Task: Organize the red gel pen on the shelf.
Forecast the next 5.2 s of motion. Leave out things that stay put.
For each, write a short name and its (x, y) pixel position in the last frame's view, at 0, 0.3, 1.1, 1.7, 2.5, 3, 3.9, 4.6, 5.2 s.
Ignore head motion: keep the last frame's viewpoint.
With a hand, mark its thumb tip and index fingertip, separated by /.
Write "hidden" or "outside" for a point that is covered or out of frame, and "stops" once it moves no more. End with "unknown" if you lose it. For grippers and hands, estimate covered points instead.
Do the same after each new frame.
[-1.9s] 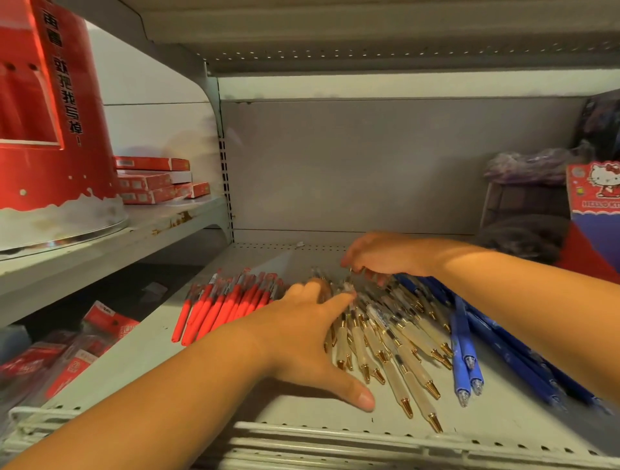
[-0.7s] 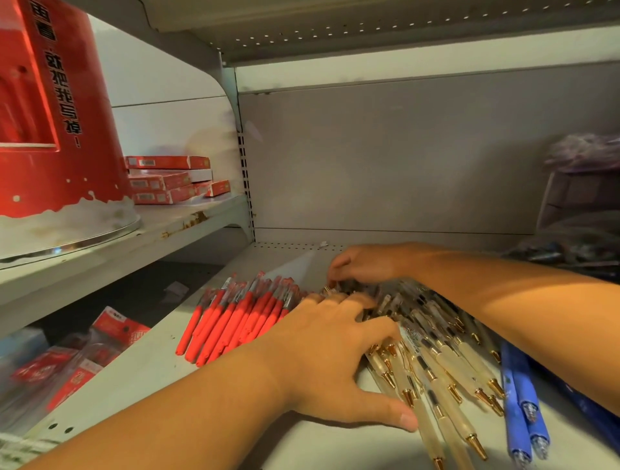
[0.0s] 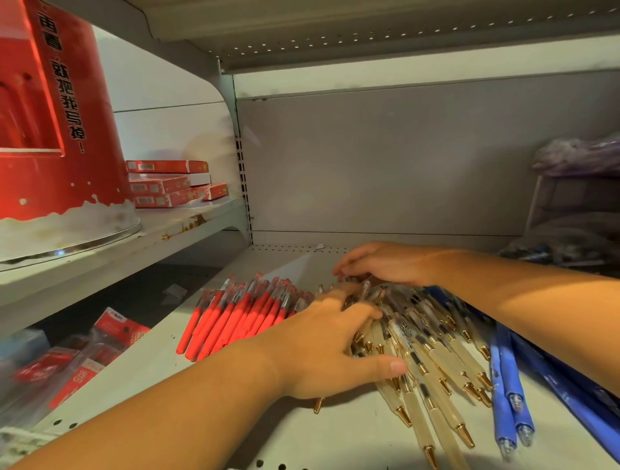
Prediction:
bunch of cream gold-tipped pens: (412, 344) (401, 345) (404, 353) (397, 349) (413, 359) (404, 356) (403, 367) (362, 348) (339, 340)
left hand: (406, 361)/(390, 311) (367, 439)/(384, 314) (375, 418)/(382, 305) (356, 387)/(367, 310) (386, 379)/(389, 319) (402, 370)/(385, 328) (425, 447)/(398, 341) (384, 306)/(385, 283) (351, 277)/(345, 285)
right hand: (343, 268)/(331, 272) (341, 270)/(333, 268) (342, 276)/(339, 288) (339, 275)/(333, 278) (378, 297)/(368, 285) (396, 372)/(407, 317) outside/(387, 330) (435, 464)/(389, 347) (353, 401)/(346, 338)

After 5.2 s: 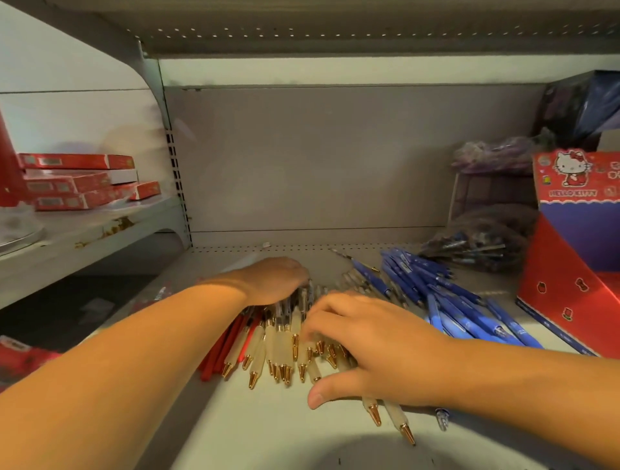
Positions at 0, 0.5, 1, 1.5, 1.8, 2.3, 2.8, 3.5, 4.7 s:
bunch of cream gold-tipped pens: (289, 339) (318, 338) hidden hidden hidden hidden (318, 346) (335, 333) (322, 323)
left hand: (298, 274)/(293, 283) (336, 269)/(329, 279) unknown
right hand: (303, 400)/(294, 337) (338, 271)/(337, 279) unknown

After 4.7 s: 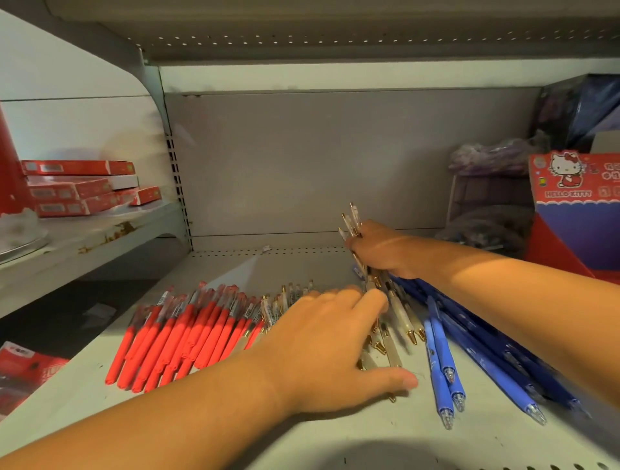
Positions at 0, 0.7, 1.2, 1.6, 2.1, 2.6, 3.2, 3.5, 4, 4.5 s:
left hand: (423, 380)/(388, 313) (422, 397)/(387, 335) (417, 402)/(401, 351) (412, 396)/(414, 319) (414, 393)/(412, 307) (416, 389)/(394, 329) (413, 384)/(406, 336) (414, 390)/(401, 332) (414, 397)/(394, 311) (413, 391)/(401, 341)
right hand: (346, 238)/(350, 246) (341, 237)/(334, 242) (368, 297)/(371, 304) (400, 298)/(396, 305) (389, 316)/(373, 320) (402, 276)/(406, 282) (382, 307)/(396, 307) (388, 289)/(397, 296) (374, 311)/(376, 320) (385, 252)/(389, 259)

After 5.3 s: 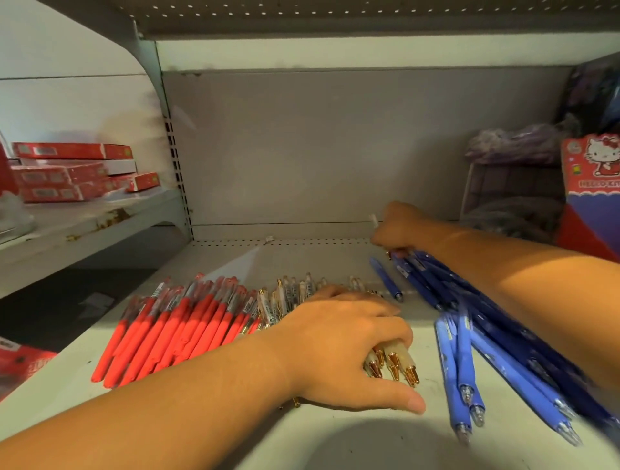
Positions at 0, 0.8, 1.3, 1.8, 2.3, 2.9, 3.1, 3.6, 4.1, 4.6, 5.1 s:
bunch of cream gold-tipped pens: (320, 328) (338, 339) (338, 341) (343, 344) (333, 344) (326, 344) (347, 347) (350, 350) (351, 348) stops
bunch of blue pens: (480, 339) (480, 339) (480, 339) (480, 339) (480, 339) (480, 339) (480, 339) (509, 364) (512, 353) (507, 336) (481, 347)
left hand: (423, 397)/(413, 339) (383, 276)/(372, 286) (375, 283)/(368, 283) (400, 303)/(386, 287) (336, 289)/(339, 271) (326, 261)/(316, 270) (390, 289)/(364, 291) (402, 316)/(391, 295) (392, 306)/(381, 292) (442, 325)/(421, 297) (439, 330)/(413, 311)
right hand: (384, 243)/(386, 245) (389, 365)/(391, 322) (393, 350)/(361, 300) (416, 322)/(390, 312) (400, 332)/(423, 325) (338, 292)/(363, 304) (422, 321)/(461, 336) (413, 344)/(430, 335) (410, 310)/(411, 310) (471, 323)/(516, 321) (431, 337)/(451, 317)

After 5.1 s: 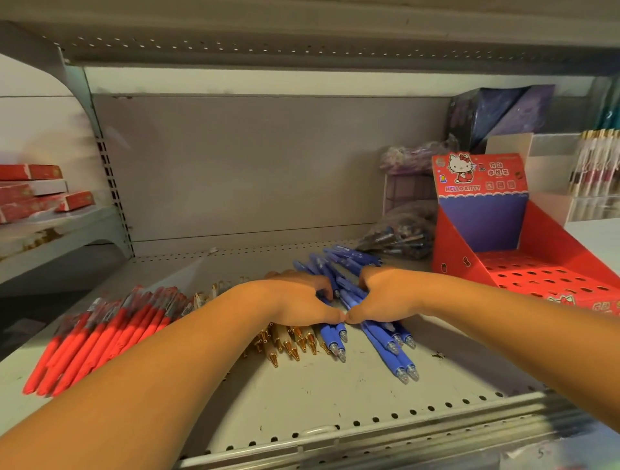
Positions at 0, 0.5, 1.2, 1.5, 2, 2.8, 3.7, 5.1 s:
bunch of blue pens: (363, 315) (352, 316) (349, 316) (353, 310) (346, 309) (345, 308) (348, 312) (354, 321)
left hand: (349, 311)/(333, 300) (331, 287)/(325, 285) (355, 292)/(350, 291) (351, 284)/(346, 291) (347, 292)/(327, 281) (338, 296)/(320, 274) (346, 294)/(339, 279) (388, 297)/(359, 294)
right hand: (343, 318)/(363, 302) (384, 377)/(343, 302) (360, 357)/(348, 305) (363, 294)/(364, 286) (338, 270)/(355, 260) (349, 263)/(351, 263) (335, 264)/(325, 264) (356, 259)/(349, 269)

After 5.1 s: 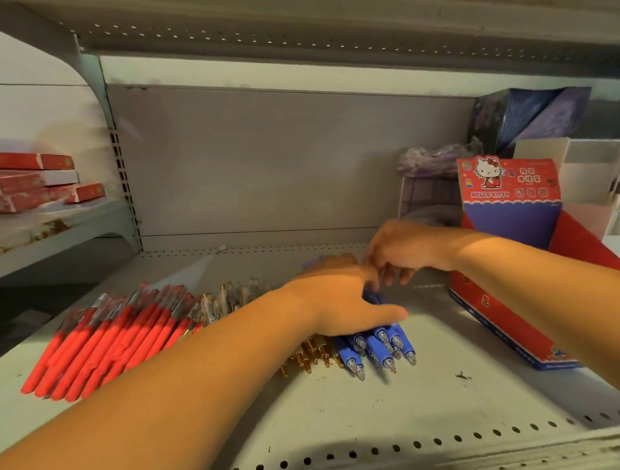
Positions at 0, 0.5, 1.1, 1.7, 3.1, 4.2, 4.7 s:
bunch of blue pens: (373, 334) (369, 323) (380, 328) (391, 327) (374, 336) (365, 328) (367, 331)
left hand: (409, 310)/(377, 303) (388, 352)/(399, 331) (409, 360)/(402, 330) (409, 395)/(424, 312) (405, 296)/(394, 307) (401, 291)/(378, 297) (324, 244)/(318, 251)
right hand: (373, 265)/(365, 276) (308, 282)/(324, 278) (313, 237)/(314, 238) (395, 292)/(390, 296) (394, 311)/(389, 303) (406, 366)/(391, 318) (383, 303)/(370, 302)

